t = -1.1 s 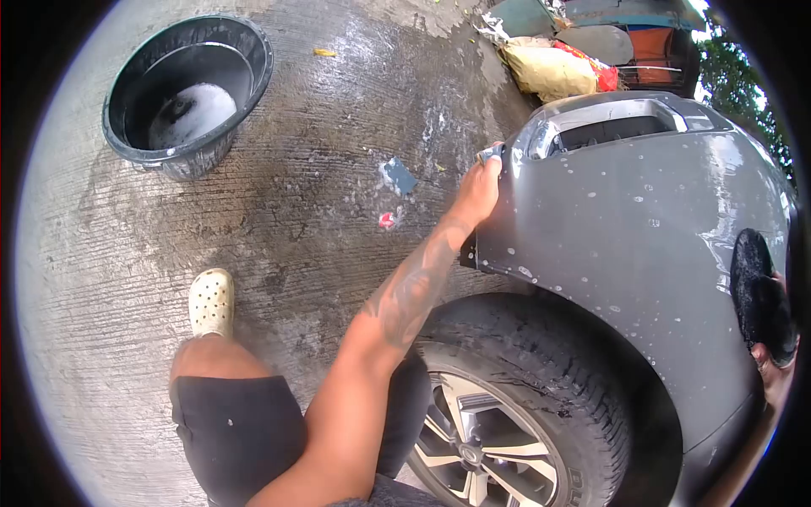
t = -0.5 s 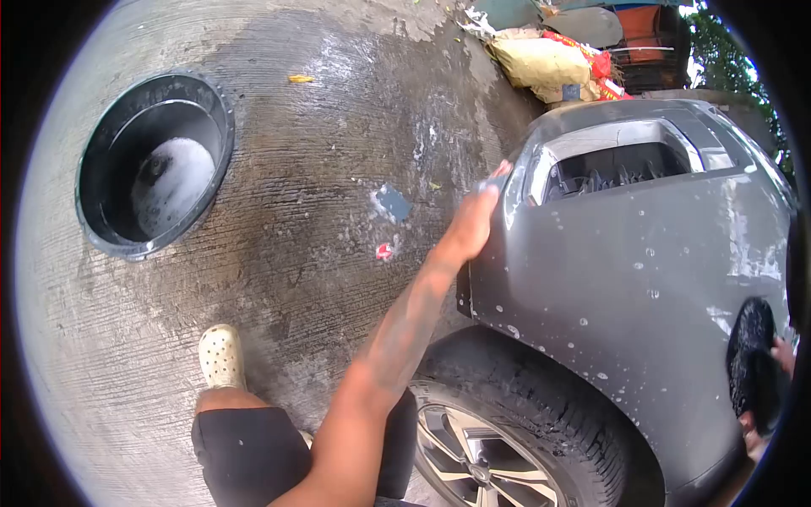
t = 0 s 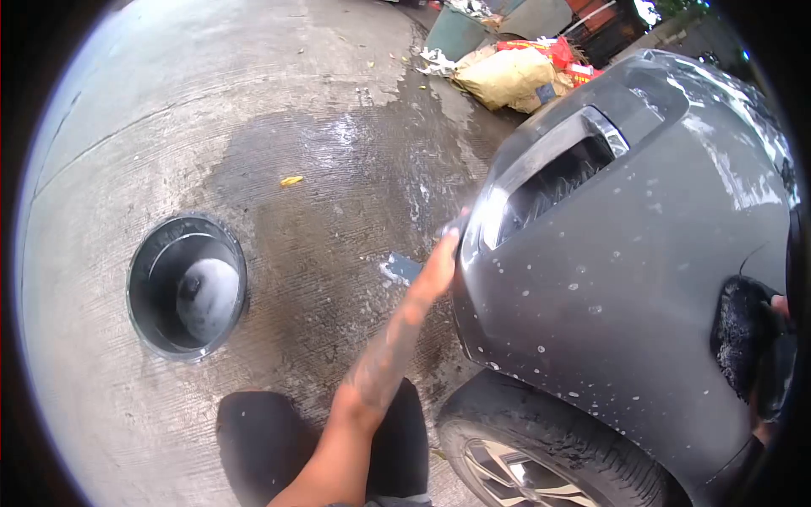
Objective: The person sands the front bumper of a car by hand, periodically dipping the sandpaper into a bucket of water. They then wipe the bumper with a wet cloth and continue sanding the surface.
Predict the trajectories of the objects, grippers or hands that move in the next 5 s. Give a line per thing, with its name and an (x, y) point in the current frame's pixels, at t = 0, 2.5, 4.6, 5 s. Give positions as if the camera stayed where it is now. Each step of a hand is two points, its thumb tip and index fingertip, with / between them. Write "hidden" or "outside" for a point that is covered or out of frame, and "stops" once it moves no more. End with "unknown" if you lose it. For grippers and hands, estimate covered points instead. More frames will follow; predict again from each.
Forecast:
blue-gray sandpaper sheet: (456, 228) hidden (468, 210) (469, 196)

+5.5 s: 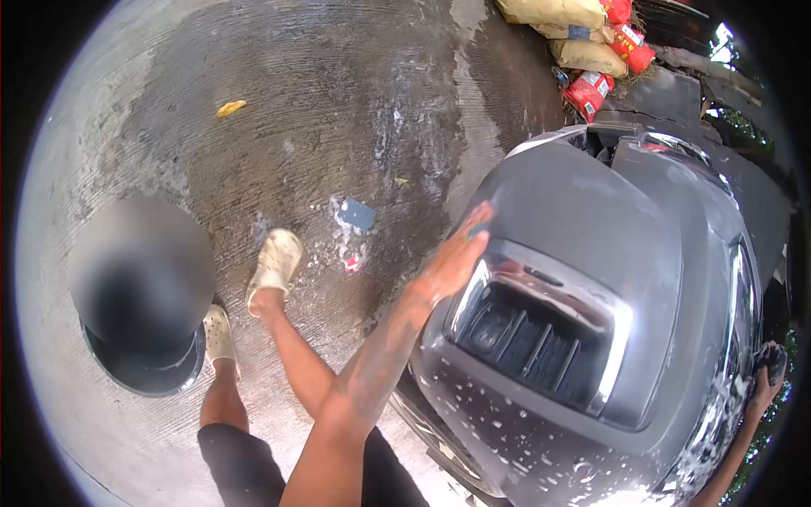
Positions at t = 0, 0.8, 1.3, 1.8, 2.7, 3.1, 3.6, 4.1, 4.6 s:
blue-gray sandpaper sheet: (479, 228) (491, 185) (492, 196) (478, 197) (514, 191) (488, 230) (470, 270) (426, 351) (464, 428)
black wet cloth: (773, 364) (770, 354) (770, 354) (770, 355) (767, 344) (764, 345) (749, 428) hidden hidden
left hand: (481, 228)/(484, 203) (490, 195)/(499, 174) (494, 198)/(502, 177) (483, 196)/(486, 185) (520, 196)/(515, 173) (490, 231)/(502, 212) (471, 279)/(481, 241) (426, 357)/(436, 321) (470, 433)/(454, 402)
right hand: (765, 363)/(775, 344) (767, 345)/(769, 335) (765, 351)/(770, 337) (765, 349)/(768, 335) (760, 350)/(768, 327) (758, 350)/(764, 323) (744, 426)/(759, 406) (722, 455)/(738, 439) (730, 435)/(747, 409)

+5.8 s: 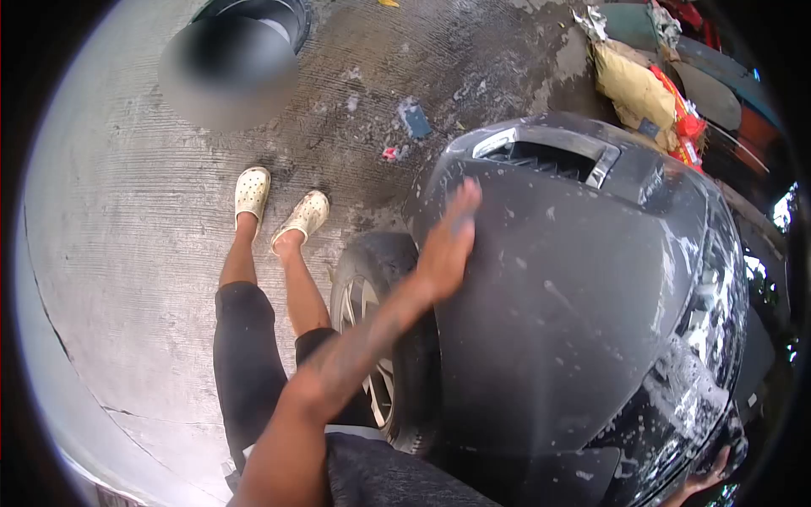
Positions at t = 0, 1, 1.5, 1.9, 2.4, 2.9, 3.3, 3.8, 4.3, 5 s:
blue-gray sandpaper sheet: (460, 223) (447, 210) (453, 261) (439, 228) (486, 352) (499, 218) (494, 233) (478, 396) (491, 352) (453, 303)
black wet cloth: (727, 446) (732, 437) (732, 433) (736, 432) (736, 452) (732, 452) (736, 450) (731, 455) (702, 466) (693, 476)
left hand: (468, 223)/(472, 190) (448, 213)/(458, 182) (459, 256)/(475, 218) (450, 241)/(448, 205) (500, 336)/(497, 274) (515, 240)/(512, 188) (503, 244)/(496, 192) (481, 378)/(492, 327) (499, 354)/(510, 294) (461, 324)/(455, 275)
right hand: (716, 454)/(732, 440) (726, 458)/(737, 434) (725, 445)/(736, 432) (729, 442)/(741, 429) (725, 458)/(733, 447) (722, 459)/(730, 455) (720, 459)/(732, 447) (726, 442)/(738, 426) (694, 452)/(713, 442) (671, 484)/(700, 460)

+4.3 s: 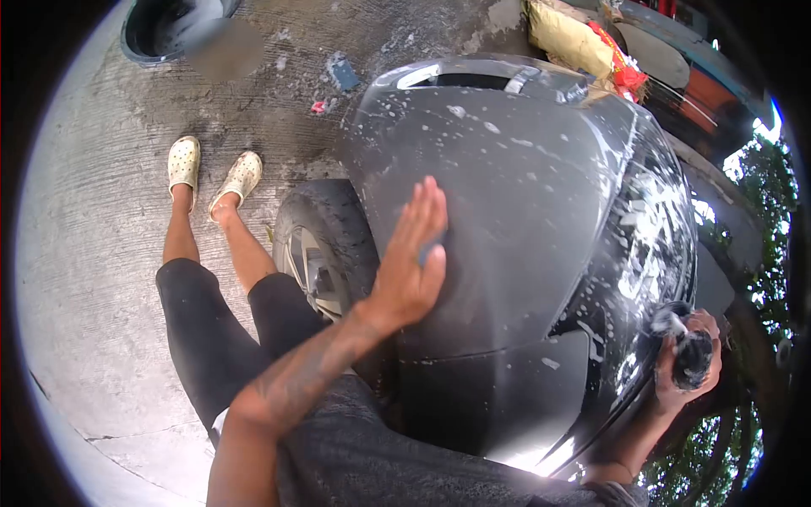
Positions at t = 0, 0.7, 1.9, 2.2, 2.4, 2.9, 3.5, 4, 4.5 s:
blue-gray sandpaper sheet: (430, 247) (387, 213) (397, 234) (393, 222) (380, 137) (406, 194) (239, 151) (117, 133) (136, 136)
black wet cloth: (686, 347) (681, 352) (679, 333) (690, 326) (698, 324) (694, 299) outside (190, 25) hidden
left hand: (438, 249)/(440, 188) (397, 232)/(386, 186) (399, 232)/(389, 194) (397, 222)/(386, 184) (383, 134)/(370, 115) (409, 191)/(401, 148) (231, 145)/(254, 130) (109, 125)/(135, 124) (131, 131)/(142, 132)
right hand: (672, 332)/(690, 322) (659, 360)/(681, 340) (661, 335)/(676, 315) (666, 332)/(682, 309) (676, 328)/(689, 308) (670, 308)/(684, 276) outside (187, 51)/(194, 47) (174, 29)/(193, 23)

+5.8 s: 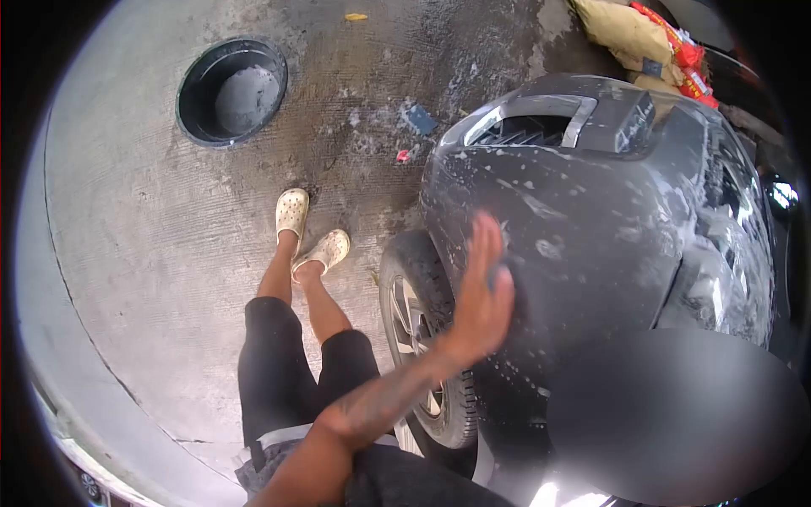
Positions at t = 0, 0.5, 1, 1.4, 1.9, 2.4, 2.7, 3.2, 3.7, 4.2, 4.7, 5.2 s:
blue-gray sandpaper sheet: (494, 273) (470, 216) (479, 290) (499, 393) (502, 370) (483, 368) (481, 385) (478, 392) (467, 406) (468, 400) (473, 399) (470, 405)
black wet cloth: hidden hidden (755, 419) (756, 416) (754, 408) (758, 409) (762, 403) (763, 401) hidden hidden hidden hidden
left hand: (497, 257)/(483, 214) (477, 214)/(465, 182) (481, 286)/(470, 246) (503, 364)/(497, 314) (506, 371)/(516, 321) (470, 369)/(466, 339) (499, 405)/(466, 363) (495, 411)/(479, 384) (482, 413)/(466, 391) (485, 413)/(475, 401) (491, 402)/(470, 392) (465, 413)/(461, 407)
right hand: (741, 434)/(764, 406) (746, 434)/(765, 406) (749, 425)/(768, 394) (753, 412)/(768, 393) (751, 406)/(768, 393) (749, 406)/(769, 393) unknown

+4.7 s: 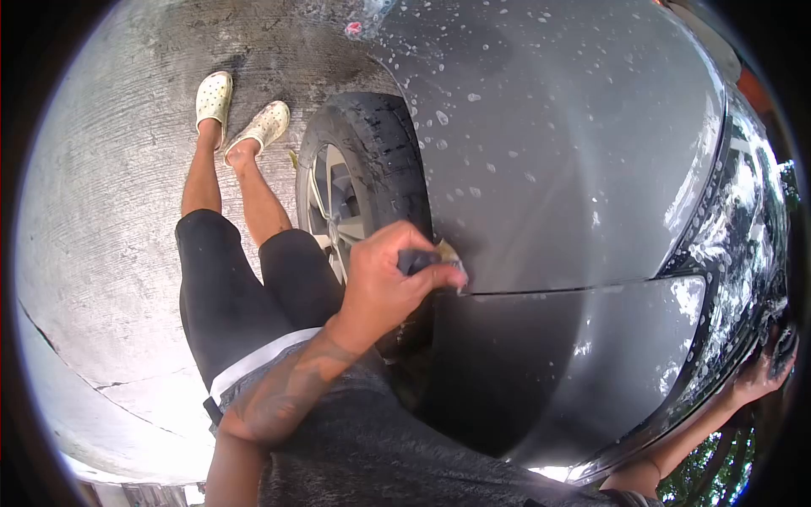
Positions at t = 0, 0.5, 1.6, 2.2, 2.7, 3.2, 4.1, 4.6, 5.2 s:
blue-gray sandpaper sheet: (431, 262) (426, 274) (422, 292) (419, 281) (419, 290) (425, 260) (444, 246) (464, 188) (494, 190)
black wet cloth: (779, 342) (778, 346) (778, 345) (777, 347) (777, 345) (669, 395) (700, 405) (711, 395) (705, 392)
left hand: (460, 268)/(428, 250) (416, 290)/(414, 274) (451, 276)/(426, 267) (450, 266)/(420, 258) (450, 273)/(419, 263) (451, 244)/(421, 235) (480, 242)/(439, 218) (474, 223)/(467, 160) (508, 249)/(514, 163)

